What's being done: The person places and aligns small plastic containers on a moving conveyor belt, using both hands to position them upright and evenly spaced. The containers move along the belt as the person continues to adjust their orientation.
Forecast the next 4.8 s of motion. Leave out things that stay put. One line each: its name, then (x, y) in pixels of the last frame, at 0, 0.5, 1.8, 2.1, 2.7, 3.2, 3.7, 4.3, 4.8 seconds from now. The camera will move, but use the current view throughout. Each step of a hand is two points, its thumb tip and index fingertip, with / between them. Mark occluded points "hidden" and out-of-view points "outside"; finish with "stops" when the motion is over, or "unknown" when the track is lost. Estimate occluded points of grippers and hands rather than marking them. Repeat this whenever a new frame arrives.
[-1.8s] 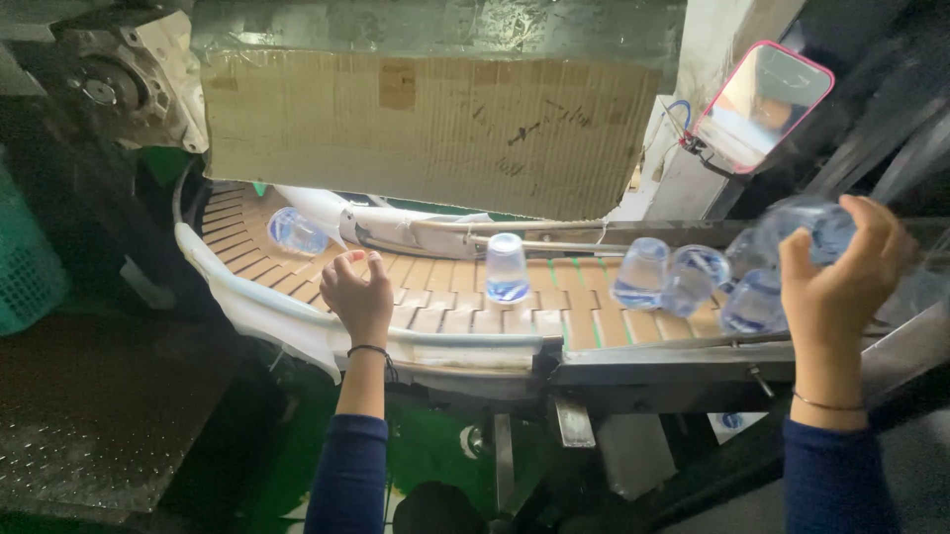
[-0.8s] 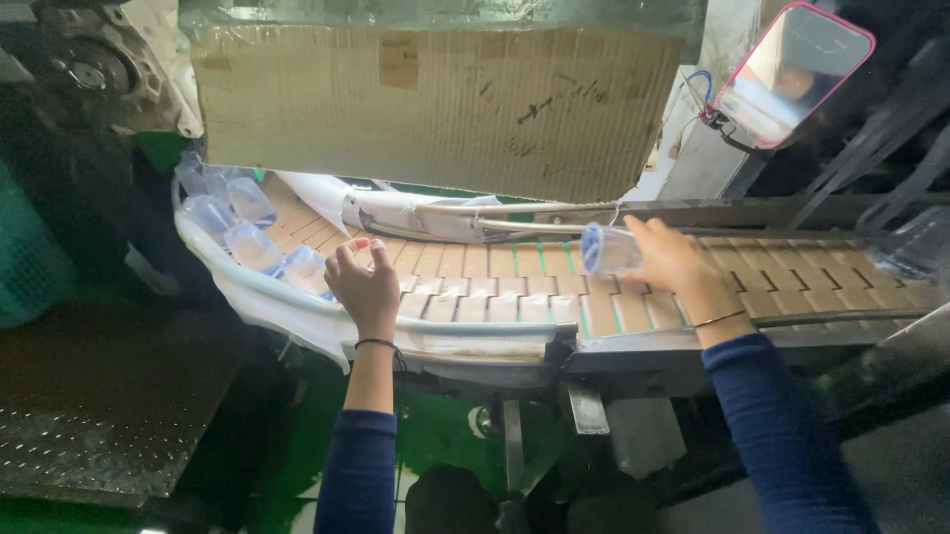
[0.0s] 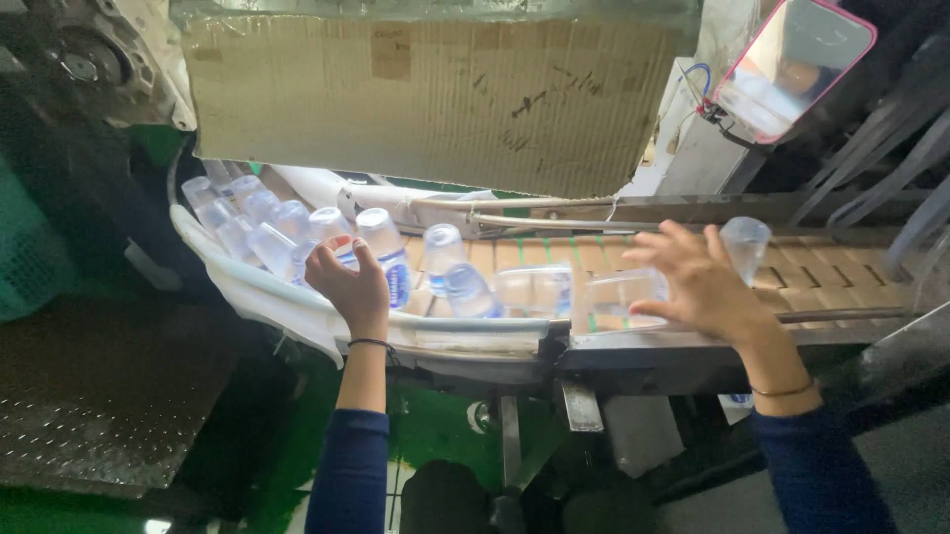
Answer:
clear plastic cup with blue lid: hidden hidden (639, 248) (711, 236) hidden hidden hidden hidden hidden
clear plastic cup with blue lid: hidden hidden hidden hidden hidden hidden hidden (689, 248) (653, 259)
right hand: (632, 313)/(625, 259) (702, 276)/(683, 241) (642, 269)/(654, 239) (646, 280)/(660, 247) (652, 261)/(668, 242) (691, 257)/(692, 241) (568, 259)/(577, 229) (674, 281)/(670, 204) (690, 219)/(643, 235)

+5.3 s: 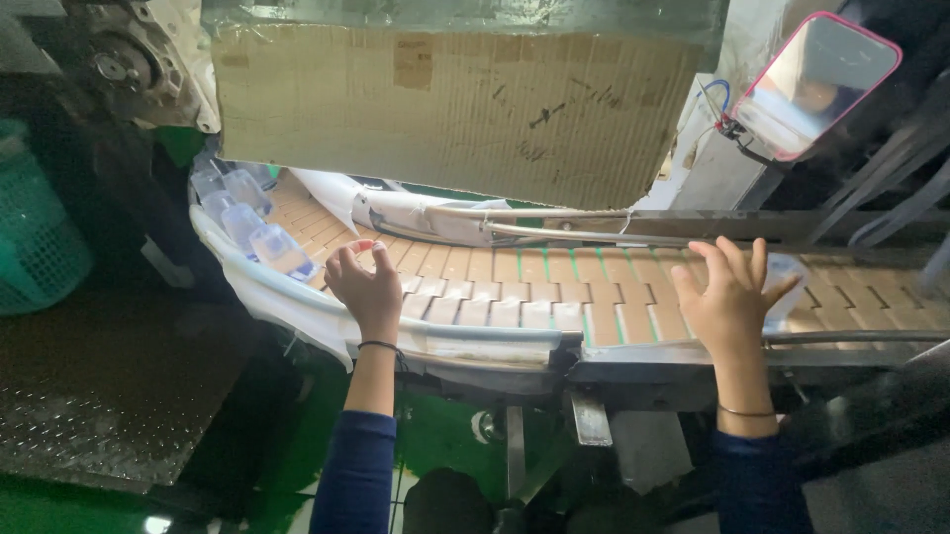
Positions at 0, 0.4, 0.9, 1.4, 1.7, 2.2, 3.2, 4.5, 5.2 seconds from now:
right hand: (680, 268)/(694, 250) (646, 286)/(657, 266) (694, 276)/(680, 260) (652, 293)/(676, 262) (658, 284)/(678, 264) (624, 303)/(647, 268) (655, 281)/(664, 270) (682, 269)/(685, 266) (680, 270)/(685, 265)

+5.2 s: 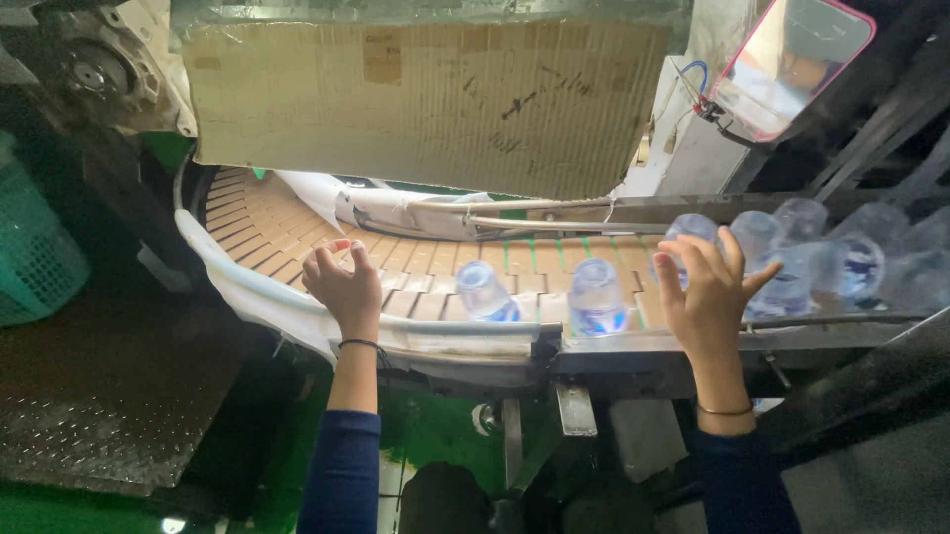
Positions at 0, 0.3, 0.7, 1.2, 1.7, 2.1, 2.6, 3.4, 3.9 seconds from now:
clear plastic cup with blue lid: hidden hidden hidden hidden hidden hidden (429, 304) (813, 220) (641, 272)
right hand: (658, 256)/(664, 251) (649, 256)/(664, 252) (641, 260)/(658, 253) (641, 264)/(654, 254) (639, 263)/(652, 252) (655, 257)/(665, 247) (660, 261)/(659, 254) (800, 227)/(848, 200) (646, 266)/(655, 246)

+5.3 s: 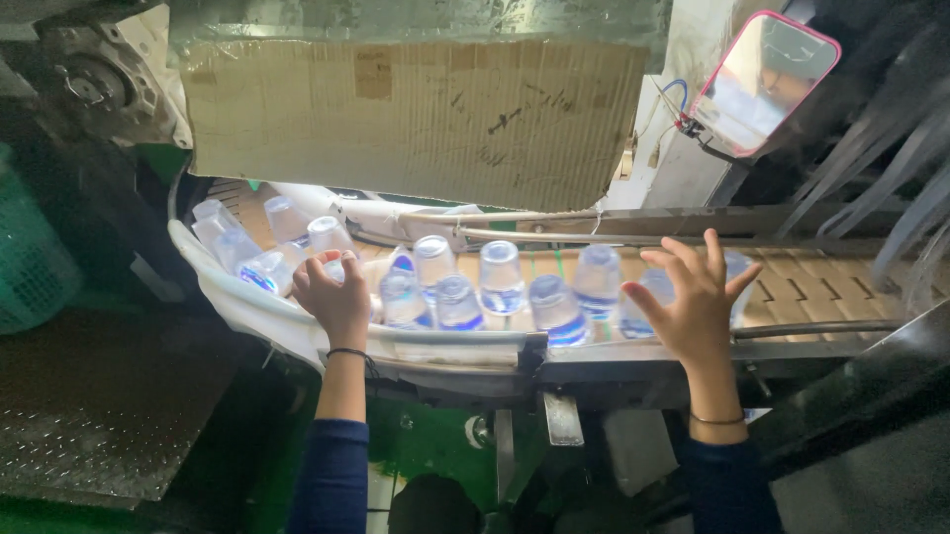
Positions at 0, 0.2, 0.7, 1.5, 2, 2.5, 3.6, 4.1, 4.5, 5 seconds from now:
clear plastic cup with blue lid: hidden hidden (556, 305) (671, 292) (754, 268) hidden hidden hidden hidden hidden
right hand: (625, 280)/(645, 257) (662, 263)/(669, 264) (554, 255)/(555, 254) (676, 298)/(696, 238) (635, 282)/(650, 259) (621, 290)/(634, 266) (650, 279)/(665, 264) (599, 317)/(627, 271) (632, 284)/(649, 267) (629, 287)/(645, 268)

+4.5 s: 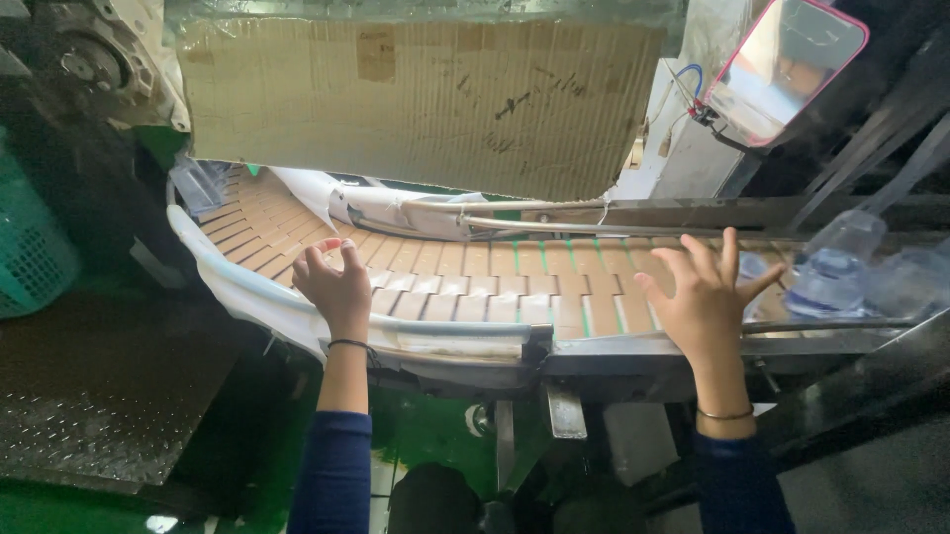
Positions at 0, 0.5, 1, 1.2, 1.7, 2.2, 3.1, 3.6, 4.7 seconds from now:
right hand: (641, 273)/(658, 256) (638, 277)/(654, 257) (637, 270)/(653, 254) (640, 268)/(652, 253) (668, 266)/(668, 252) (669, 264)/(667, 253) (639, 279)/(657, 252) (642, 274)/(657, 251) (733, 266)/(709, 249)

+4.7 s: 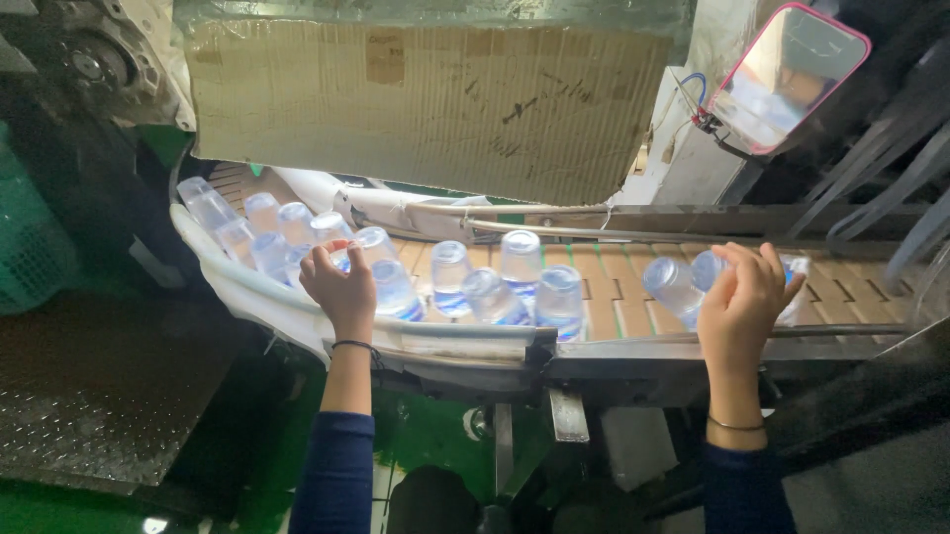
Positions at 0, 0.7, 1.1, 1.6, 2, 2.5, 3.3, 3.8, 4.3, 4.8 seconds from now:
right hand: (736, 272)/(713, 255) (668, 269)/(673, 264) (664, 271)/(671, 263) (669, 268)/(672, 262) (660, 268)/(671, 259) stops

